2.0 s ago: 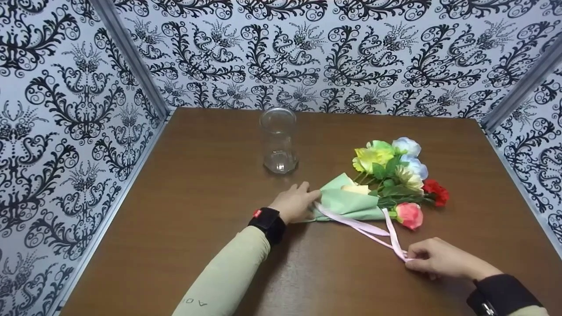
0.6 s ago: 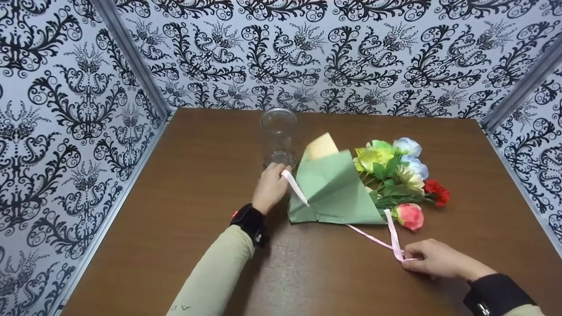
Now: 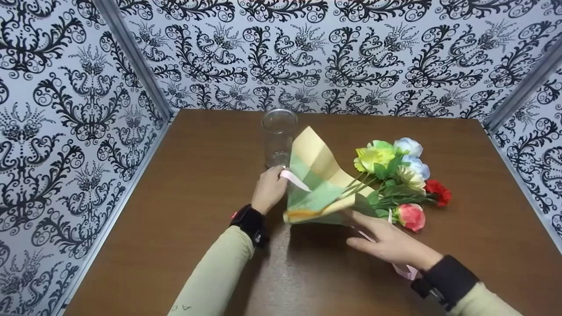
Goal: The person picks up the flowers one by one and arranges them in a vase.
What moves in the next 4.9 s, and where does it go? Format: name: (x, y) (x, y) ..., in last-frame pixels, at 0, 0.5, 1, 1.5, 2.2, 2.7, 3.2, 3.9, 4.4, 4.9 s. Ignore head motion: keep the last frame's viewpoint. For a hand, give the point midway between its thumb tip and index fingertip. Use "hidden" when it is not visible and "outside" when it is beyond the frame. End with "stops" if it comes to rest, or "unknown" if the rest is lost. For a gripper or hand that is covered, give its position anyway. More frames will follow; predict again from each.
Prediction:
pink ribbon: (404, 270) (404, 207) stops
green and cream wrapping paper: (323, 186) (324, 188) (323, 186) (325, 186) (327, 198) (324, 193) (321, 198) (323, 198) (328, 201) (330, 207)
left hand: (289, 177) (300, 179) (316, 200) (318, 208) (316, 227) (300, 210) (280, 208) (270, 204) (270, 217) (285, 237)
right hand: (347, 230) (338, 211) (342, 197) (350, 184) (362, 204) (363, 230) (362, 241) (372, 245) (377, 234) (382, 223)

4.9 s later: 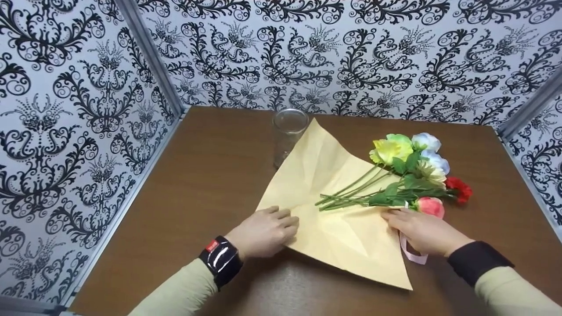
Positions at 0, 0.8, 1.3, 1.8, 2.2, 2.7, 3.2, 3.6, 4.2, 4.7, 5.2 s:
green and cream wrapping paper: (338, 209) (342, 211) (346, 216) (349, 217) (354, 217) (363, 218) stops
clear glass vase: (288, 136) (288, 136) (288, 136) (288, 136) (288, 136) (288, 136) (288, 136) (288, 136) (292, 139) (292, 140) (288, 148)
left hand: (292, 236) (302, 252) (312, 259) unknown
right hand: (391, 227) (373, 230) (380, 251) (384, 252) (391, 253) (398, 247) (396, 245) (395, 243) (395, 243) (397, 244) (399, 248)

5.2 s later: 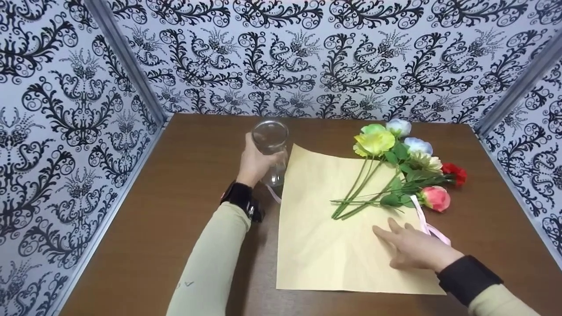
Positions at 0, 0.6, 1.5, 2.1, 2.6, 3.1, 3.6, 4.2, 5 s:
clear glass vase: (273, 154) (258, 171) (256, 186) (256, 189) (256, 191) (256, 191) (256, 191) (257, 192) (263, 192)
red carnation: (442, 178) (442, 178) (442, 178) (442, 178) (442, 178) (436, 178) (436, 179) (435, 175) (432, 172)
left hand: (273, 146) (257, 163) (258, 181) (258, 186) (258, 188) (258, 189) (258, 188) (259, 188) (266, 185)
right hand: (387, 248) (387, 247) (396, 200) (401, 192) (413, 189) (415, 194) (416, 195) (422, 182) (431, 181)

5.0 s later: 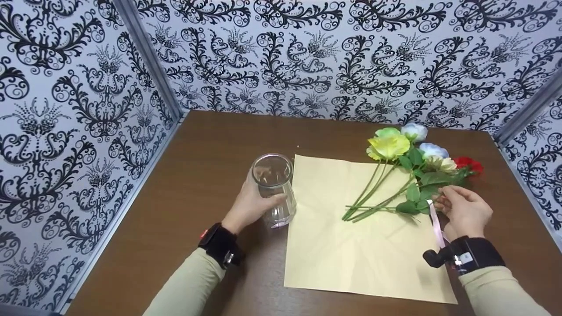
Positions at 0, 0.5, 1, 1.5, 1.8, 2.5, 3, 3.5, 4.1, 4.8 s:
red carnation: (450, 177) (451, 178) (453, 182) (458, 184) (461, 183) (460, 170) (463, 164) (466, 140) (462, 121) (451, 111)
right hand: (446, 188) (444, 194) (436, 193) (432, 191) (432, 186) (433, 181) (438, 179) (435, 157) (420, 137) (411, 121)

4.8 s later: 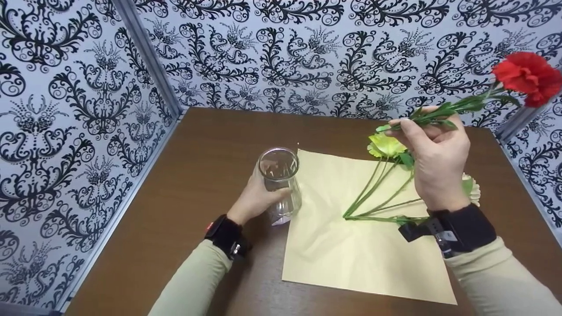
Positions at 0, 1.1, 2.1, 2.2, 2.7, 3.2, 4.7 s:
red carnation: (455, 108) (375, 122) (326, 123) stops
right hand: (414, 118) (341, 140) (307, 153) (309, 152) (325, 165) (363, 181) (420, 204)

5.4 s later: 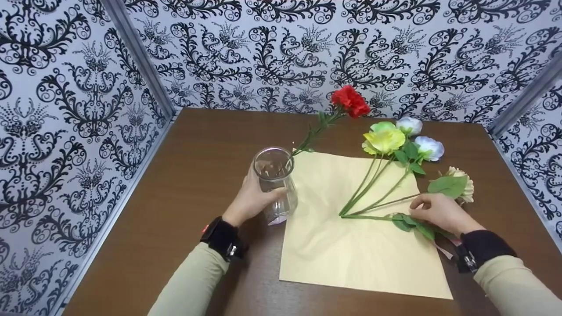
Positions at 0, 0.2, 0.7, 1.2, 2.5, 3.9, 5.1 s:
pink rose: (421, 226) (421, 226) (437, 222) (439, 222) (433, 200) (455, 156) (437, 137)
right hand: (412, 215) (411, 221) (407, 222) (402, 225) (407, 206) (424, 167) (393, 144)

